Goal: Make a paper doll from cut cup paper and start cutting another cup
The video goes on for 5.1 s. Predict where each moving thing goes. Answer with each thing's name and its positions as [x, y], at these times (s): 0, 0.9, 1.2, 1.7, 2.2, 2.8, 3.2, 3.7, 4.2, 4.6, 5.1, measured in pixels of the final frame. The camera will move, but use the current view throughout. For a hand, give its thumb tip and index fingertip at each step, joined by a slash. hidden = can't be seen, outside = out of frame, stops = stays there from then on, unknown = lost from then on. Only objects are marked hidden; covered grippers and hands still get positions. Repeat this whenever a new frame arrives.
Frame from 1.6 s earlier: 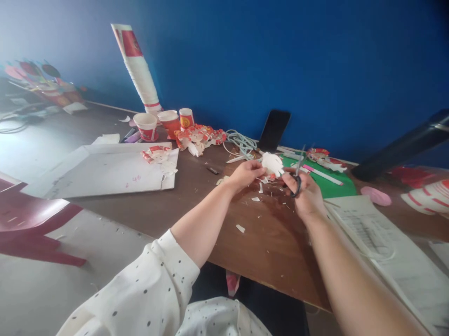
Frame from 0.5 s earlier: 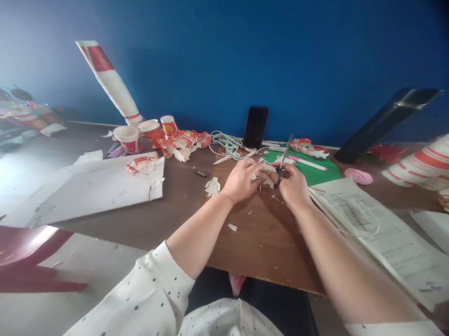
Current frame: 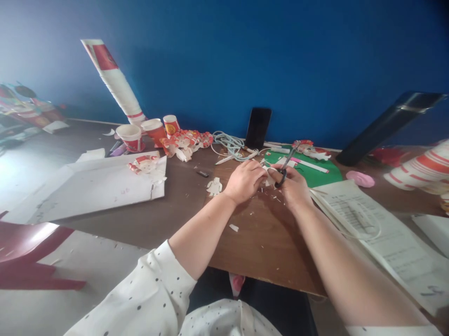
black-handled scissors: [284, 168] [302, 165] [297, 165] [294, 170] [286, 167] [284, 168] [291, 170] [283, 173] [285, 169] [284, 169] [281, 169]
white paper doll cutout: [268, 177] [283, 167] [277, 169] [265, 167] [265, 169] [262, 164] [273, 162] [256, 157] [259, 159] [263, 162] [263, 164]
cut red and yellow cup remnant: [260, 172] [257, 168] [254, 165] [253, 166] [253, 166] [251, 165] [255, 165] [257, 170] [254, 168] [251, 166] [253, 164]
left hand: [266, 175]/[267, 179] [249, 165]/[251, 164] [268, 173]/[265, 173] [257, 168]/[255, 170] [259, 167]/[257, 165] [262, 172]/[255, 173] [265, 175]/[261, 172] [256, 169]/[255, 172] [260, 170]/[257, 173] [263, 173]/[259, 175] [264, 169]/[259, 169]
right hand: [269, 170]/[272, 167] [286, 163]/[291, 161] [279, 165]/[285, 161] [280, 164]/[283, 162] [269, 171]/[275, 165] [268, 171]/[273, 164] [276, 168]/[283, 162] [270, 169]/[275, 165] [268, 170]/[274, 165] [267, 170]/[272, 165] [265, 172]/[271, 167]

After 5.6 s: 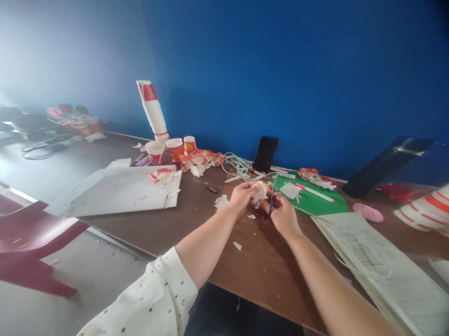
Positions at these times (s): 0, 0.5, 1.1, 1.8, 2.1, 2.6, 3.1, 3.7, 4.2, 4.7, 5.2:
white paper doll cutout: [259, 192] [257, 191] [257, 191] [256, 189] [256, 187] [256, 184] [255, 183] [254, 180] stops
left hand: [262, 184]/[259, 188] [261, 185]/[257, 186] [260, 186]/[258, 187] [262, 187]/[259, 186] [262, 188]/[258, 185] [261, 185]/[258, 183] [260, 188]/[254, 184] [257, 183]/[252, 182] [250, 180]/[245, 181] stops
right hand: [258, 201]/[265, 194] [261, 198]/[261, 195] [262, 198]/[261, 194] [261, 198]/[260, 196] [264, 197]/[262, 196] [262, 201]/[258, 200] stops

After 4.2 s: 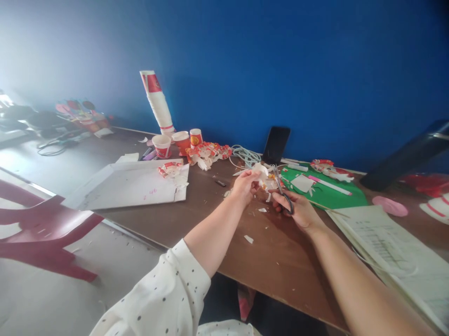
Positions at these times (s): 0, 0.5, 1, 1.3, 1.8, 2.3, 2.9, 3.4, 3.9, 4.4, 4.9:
left hand: [261, 172]/[255, 173] [262, 172]/[255, 174] [261, 172]/[255, 174] [261, 172]/[256, 175] [263, 173]/[259, 171] [266, 177]/[261, 175] [268, 174]/[263, 176] stops

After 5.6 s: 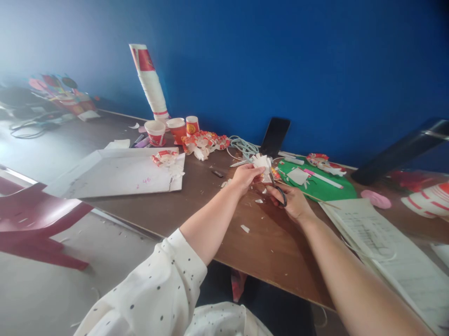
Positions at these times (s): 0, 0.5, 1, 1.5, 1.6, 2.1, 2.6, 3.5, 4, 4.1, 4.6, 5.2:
right hand: [268, 187]/[263, 188] [268, 186]/[265, 191] [269, 186]/[264, 188] [269, 186]/[264, 186] [269, 186]/[264, 187] [268, 185]/[263, 185] [268, 185]/[264, 186] [268, 185]/[268, 193] [268, 185]/[269, 194] [268, 185]/[268, 193] [268, 184]/[270, 196] [268, 184]/[265, 190]

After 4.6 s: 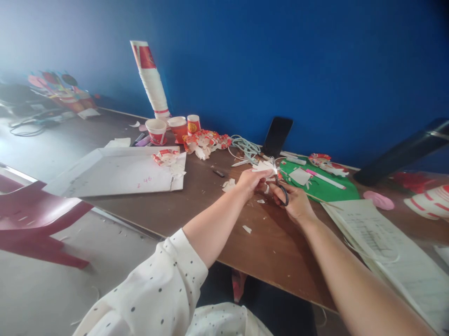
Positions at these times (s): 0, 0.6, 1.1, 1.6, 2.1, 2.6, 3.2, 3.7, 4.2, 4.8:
black-handled scissors: [277, 184] [278, 184] [297, 178] [299, 179] [302, 178] [293, 179] [289, 179] [289, 179] [301, 179] [306, 174]
white paper doll cutout: [265, 167] [266, 167] [269, 171] [276, 179] [279, 181] [273, 187] [272, 186] [272, 187] [270, 180] [267, 177]
cut red and yellow cup remnant: [278, 175] [278, 175] [280, 178] [272, 171] [270, 171] [276, 172] [275, 171] [276, 171] stops
left hand: [275, 170]/[267, 174] [274, 170]/[267, 174] [271, 173]/[266, 174] [281, 178]/[278, 176] [280, 180]/[274, 180] [278, 176]/[272, 177] [273, 169]/[272, 174] [276, 175]/[272, 177] [271, 175]/[267, 172] [263, 175]/[264, 166]
right hand: [271, 185]/[273, 197] [270, 184]/[267, 190] [282, 179]/[283, 172] [283, 180]/[286, 172] [285, 180]/[289, 172] [278, 182]/[280, 174] [274, 184]/[277, 176] [274, 185]/[276, 177] [285, 176]/[285, 177] [294, 181]/[298, 178]

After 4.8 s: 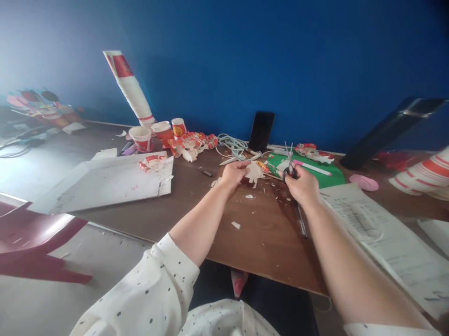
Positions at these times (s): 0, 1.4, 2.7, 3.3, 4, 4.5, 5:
black-handled scissors: [290, 165] [302, 175] [309, 181] [309, 181] [309, 181] [309, 181] hidden
white paper doll cutout: [254, 172] [252, 174] [245, 176] [247, 191] stops
white and pink marker: [314, 168] [314, 168] [309, 158] [274, 175] [287, 177] [287, 177] [311, 168]
pink marker cap: [298, 162] [298, 162] [308, 143] [264, 164] [258, 177] [265, 186] [245, 173]
left hand: [250, 170]/[250, 162] [242, 170]/[243, 165] [238, 171]/[241, 168] [240, 181]/[241, 176] [258, 174]/[257, 180] [267, 190]/[259, 192] [247, 174]/[245, 175]
right hand: [279, 173]/[284, 169] [300, 180]/[304, 176] [306, 153]/[307, 149] [271, 174]/[271, 166] [280, 176]/[277, 172] [274, 176]/[270, 182] [301, 164]/[295, 170]

